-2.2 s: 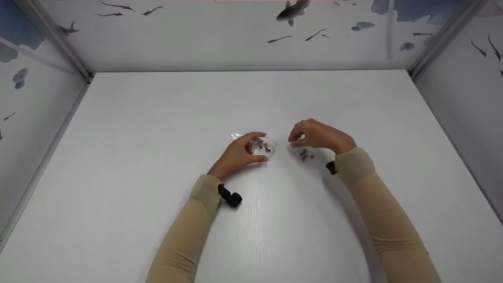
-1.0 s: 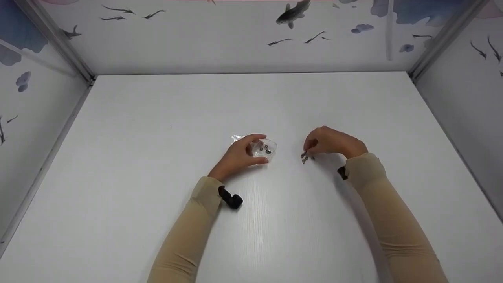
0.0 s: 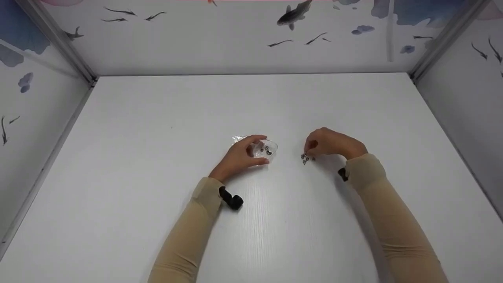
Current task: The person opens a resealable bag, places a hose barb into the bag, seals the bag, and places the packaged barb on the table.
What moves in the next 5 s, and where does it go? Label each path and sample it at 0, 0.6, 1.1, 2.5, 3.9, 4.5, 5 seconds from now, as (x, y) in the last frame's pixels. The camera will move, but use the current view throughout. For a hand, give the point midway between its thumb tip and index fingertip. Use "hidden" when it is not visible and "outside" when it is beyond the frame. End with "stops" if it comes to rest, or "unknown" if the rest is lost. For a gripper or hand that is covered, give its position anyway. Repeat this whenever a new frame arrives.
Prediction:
small metal fitting: (307, 153) (306, 154) (304, 152) (275, 144) hidden hidden hidden
right hand: (310, 155) (309, 156) (309, 155) (280, 146) (304, 153) stops

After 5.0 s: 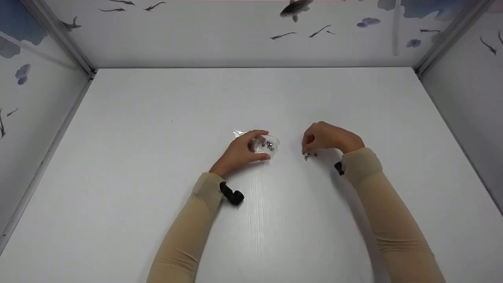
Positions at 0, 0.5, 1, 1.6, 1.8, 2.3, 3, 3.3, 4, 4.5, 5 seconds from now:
small metal fitting: (304, 150) (303, 149) (300, 147) (290, 141) (285, 140) (274, 141) hidden hidden hidden hidden hidden
small metal fitting: (303, 153) (303, 153) (303, 153) (303, 153) (303, 153) (303, 153) (303, 153) (303, 153) (303, 154) (303, 152) (298, 144)
right hand: (307, 152) (306, 151) (305, 149) (295, 143) (289, 142) (279, 144) (288, 144) (298, 148) (307, 156) (308, 154) (302, 146)

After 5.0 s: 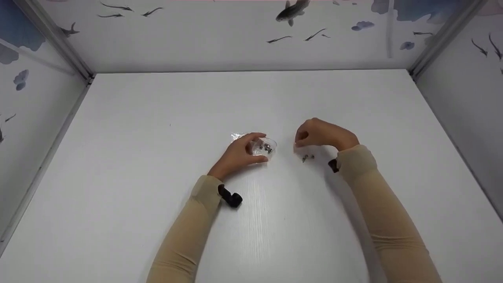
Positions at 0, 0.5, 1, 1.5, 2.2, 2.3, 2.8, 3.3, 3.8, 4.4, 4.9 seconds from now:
small metal fitting: (296, 145) (282, 142) (270, 144) (271, 146) hidden hidden hidden hidden hidden hidden hidden
small metal fitting: (307, 156) (307, 156) (307, 156) (307, 156) (307, 156) (307, 156) (307, 156) (305, 156) (303, 155) (300, 153) (293, 146)
right hand: (300, 148) (285, 144) (275, 146) (276, 147) (300, 148) (303, 149) (310, 155) (309, 157) (307, 157) (305, 155) (298, 148)

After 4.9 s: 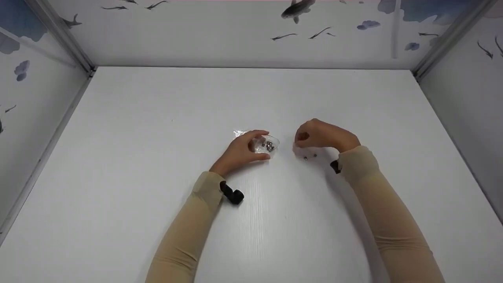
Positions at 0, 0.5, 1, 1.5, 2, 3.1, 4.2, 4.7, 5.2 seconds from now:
small metal fitting: (296, 145) (284, 141) (275, 141) (275, 142) hidden hidden hidden hidden hidden
small metal fitting: (305, 157) (305, 157) (305, 157) (305, 157) (305, 157) (305, 156) (299, 151) (290, 144) (277, 140)
right hand: (300, 146) (288, 143) (279, 144) (279, 144) (291, 146) (308, 158) (304, 153) (295, 147) (282, 143)

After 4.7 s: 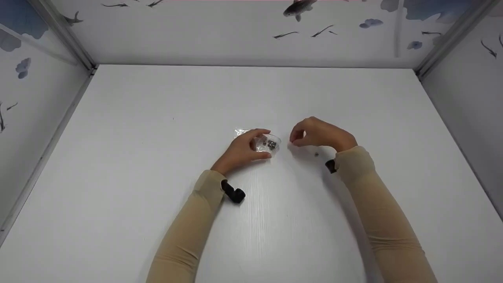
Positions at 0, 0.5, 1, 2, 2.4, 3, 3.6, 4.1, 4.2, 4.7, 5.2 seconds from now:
small metal fitting: (292, 142) (278, 139) (277, 139) hidden hidden hidden hidden hidden hidden hidden hidden
small metal fitting: (316, 154) (316, 154) (316, 154) (316, 154) (316, 154) (316, 153) (312, 151) (304, 145) (302, 143) (290, 139) (280, 138)
right hand: (296, 146) (284, 142) (282, 142) (310, 148) (317, 154) (320, 156) (316, 152) (308, 147) (306, 145) (294, 140) (284, 140)

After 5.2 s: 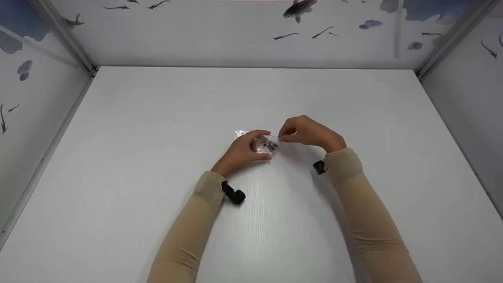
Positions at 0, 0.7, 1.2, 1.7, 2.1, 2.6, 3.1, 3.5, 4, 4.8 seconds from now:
clear resealable plastic bag: (263, 145) (262, 144) (263, 144) (264, 146) (263, 147) (263, 151) (265, 155) (266, 151) (272, 142) (273, 139)
left hand: (275, 146) (275, 146) (276, 143) (269, 131) (270, 134) (270, 139) (266, 136) (263, 131) (262, 126) (261, 125)
right hand: (284, 141) (280, 142) (284, 146) (282, 161) (280, 163) (281, 161) (285, 152) (290, 140) (292, 126) (296, 125)

